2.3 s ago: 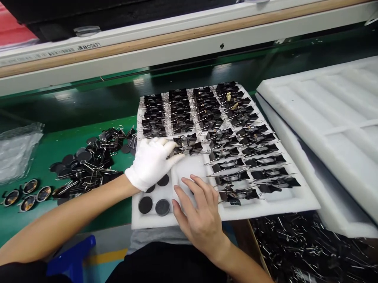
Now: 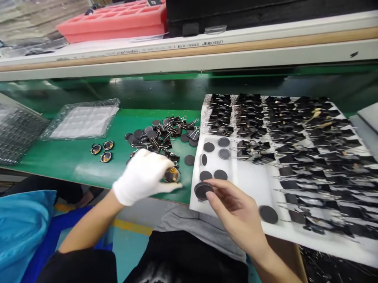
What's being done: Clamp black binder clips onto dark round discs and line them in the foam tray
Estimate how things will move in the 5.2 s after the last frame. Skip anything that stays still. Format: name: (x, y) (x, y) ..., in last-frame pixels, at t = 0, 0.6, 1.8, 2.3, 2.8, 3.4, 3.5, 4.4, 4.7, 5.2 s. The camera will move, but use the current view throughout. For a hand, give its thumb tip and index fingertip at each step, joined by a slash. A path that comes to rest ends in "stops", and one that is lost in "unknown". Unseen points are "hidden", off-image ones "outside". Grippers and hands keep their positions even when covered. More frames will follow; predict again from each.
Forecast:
dark round disc: (204, 189) (225, 187) (219, 189) (226, 195) (235, 185) (240, 185) (254, 185) (222, 191) (219, 186) (214, 191)
black ring with amber center: (171, 175) (224, 190) (220, 192) (228, 198) (238, 189) (242, 187) (256, 187) (224, 194) (221, 188) (213, 191)
black binder clip: hidden hidden (212, 177) (217, 185) (215, 183) (228, 184) (255, 177) (236, 186) (234, 183) (222, 197)
black binder clip: hidden hidden hidden hidden hidden hidden hidden hidden (207, 155) (218, 180)
left hand: (173, 179)/(167, 166) (184, 161)/(179, 152) (204, 165)/(194, 174) (210, 196)/(190, 190) (201, 188)/(186, 186) (194, 174)/(194, 171) (177, 148)/(177, 148) (186, 148)/(181, 143) (203, 156)/(196, 155) (212, 165)/(212, 156)
right hand: (207, 191)/(203, 183) (225, 186)/(219, 178) (221, 192)/(219, 184) (224, 197)/(221, 190) (236, 185)/(231, 175) (239, 188)/(237, 174) (246, 188)/(244, 171) (222, 194)/(225, 184) (219, 187)/(214, 173) (207, 196)/(210, 188)

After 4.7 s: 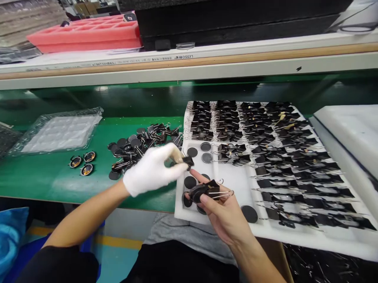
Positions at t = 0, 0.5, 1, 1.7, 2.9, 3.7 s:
dark round disc: (199, 193) (194, 198) (187, 201) (187, 188) (235, 188) (238, 165)
black ring with amber center: (199, 196) (192, 199) (186, 203) (189, 190) (233, 189) (235, 166)
black binder clip: (213, 189) (202, 204) (194, 213) (194, 198) (254, 192) (254, 166)
black binder clip: (188, 162) (196, 187) (184, 186) (174, 178) (222, 180) (227, 164)
left hand: (184, 164)/(178, 163) (189, 173)/(191, 163) (173, 147)/(191, 175) (146, 146)/(170, 169) (219, 176)/(220, 171) (226, 166)/(222, 159)
right hand: (198, 194)/(195, 180) (189, 205)/(190, 196) (182, 210)/(183, 199) (178, 190)/(187, 184) (239, 195)/(239, 185) (229, 207)/(224, 201)

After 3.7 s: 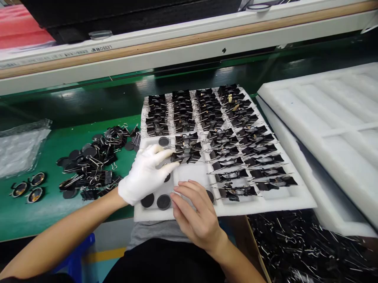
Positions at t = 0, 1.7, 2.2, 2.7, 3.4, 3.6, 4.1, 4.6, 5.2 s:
dark round disc: (210, 197) (186, 189) (181, 186) (177, 184) (149, 189) (151, 191) (166, 192) (154, 202) (159, 203)
black ring with amber center: (38, 178) (38, 178) (38, 178) (39, 169) (141, 190) (143, 194) (159, 196) (146, 206) (151, 207)
black binder clip: hidden hidden hidden hidden hidden hidden hidden (132, 186) (146, 198)
left hand: (177, 160)/(175, 154) (71, 159)/(74, 150) (49, 186)/(25, 186) (49, 171)/(38, 171) (142, 192)/(135, 179) (149, 198)/(139, 184) (113, 147)/(104, 151) (123, 174)/(122, 187) (145, 211)/(118, 207)
right hand: (179, 200)/(169, 197) (180, 192)/(176, 185) unknown

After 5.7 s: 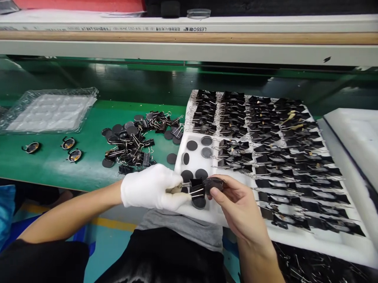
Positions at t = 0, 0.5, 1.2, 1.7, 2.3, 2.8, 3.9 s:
dark round disc: (214, 185) (222, 186) (218, 194) (199, 207) (205, 198) (203, 206) (240, 177)
black ring with amber center: (214, 188) (223, 189) (219, 198) (199, 210) (205, 202) (203, 209) (240, 179)
black binder clip: (197, 189) (208, 191) (213, 207) (203, 217) (217, 201) (215, 207) (252, 180)
black binder clip: hidden hidden hidden (193, 191) (187, 198) (189, 206) (227, 174)
left hand: (184, 195)/(166, 192) (175, 146)/(170, 147) (167, 126)/(156, 138) (185, 203)/(164, 192) (175, 207)/(155, 205) (176, 216)/(154, 209) (233, 181)/(220, 172)
right hand: (209, 188)/(209, 178) (219, 189)/(219, 177) (217, 193)/(212, 187) (196, 210)/(194, 203) (198, 203)/(195, 198) (195, 213)/(191, 204) (219, 208)/(214, 207)

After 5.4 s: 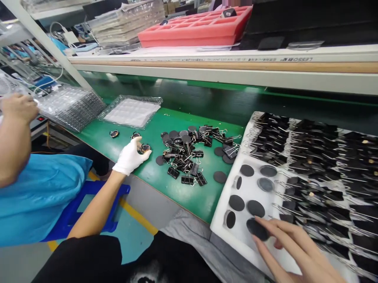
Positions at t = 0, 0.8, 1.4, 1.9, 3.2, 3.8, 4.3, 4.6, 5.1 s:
dark round disc: (258, 229) (260, 216) (261, 219) (255, 226) (273, 211) (268, 196) (312, 231) (298, 220) (258, 218)
black ring with amber center: (145, 149) (261, 218) (267, 223) (259, 230) (277, 211) (265, 192) (316, 229) (311, 227) (258, 224)
black binder clip: hidden hidden hidden (255, 177) (259, 189) (257, 184) (290, 234) (276, 223) hidden
left hand: (150, 151)/(141, 137) (257, 222)/(251, 212) (195, 153)/(187, 152) (249, 172)/(239, 175) (251, 182)/(253, 176) (251, 181)/(251, 175) (234, 139)/(236, 137) (241, 145)/(231, 146) (270, 208)/(265, 190)
right hand: (262, 237)/(259, 218) (259, 218)/(268, 204) (259, 222)/(258, 211) (254, 229)/(251, 220) (267, 213)/(277, 209) (259, 202)/(272, 198) (321, 230)/(303, 222) (295, 216)/(284, 208) (237, 222)/(242, 211)

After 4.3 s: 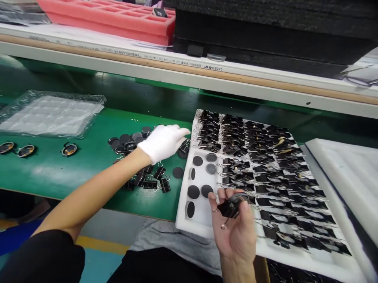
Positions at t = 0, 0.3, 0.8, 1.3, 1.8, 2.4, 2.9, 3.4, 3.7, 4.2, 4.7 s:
dark round disc: (237, 201) (228, 195) (206, 206) (191, 214) (199, 203) (202, 201) (214, 202) (240, 211) (254, 208) (244, 206) (245, 210)
black ring with amber center: (237, 204) (228, 198) (205, 211) (190, 218) (198, 205) (201, 203) (214, 203) (240, 212) (254, 210) hidden hidden
black binder clip: (227, 208) (219, 203) hidden hidden hidden hidden (221, 211) (252, 217) (265, 213) (256, 211) hidden
black binder clip: hidden hidden (210, 200) (191, 206) (185, 190) (196, 190) (208, 193) (230, 205) (242, 207) hidden hidden
left hand: (183, 138)/(185, 136) (190, 143)/(183, 144) (211, 197)/(207, 182) (190, 177)/(191, 190) (171, 139)/(186, 173) (185, 141)/(199, 174) (213, 173)/(201, 184) (226, 200)/(234, 191) (237, 208)/(247, 200) (241, 214)/(234, 202) (154, 153)/(157, 145)
right hand: (242, 198)/(233, 195) (229, 193)/(222, 188) (194, 215)/(195, 205) (182, 215)/(182, 206) (193, 206)/(195, 194) (193, 201)/(198, 189) (203, 205)/(212, 184) (241, 230)/(255, 232) (251, 227)/(253, 222) (247, 225)/(247, 216) (206, 219)/(202, 205)

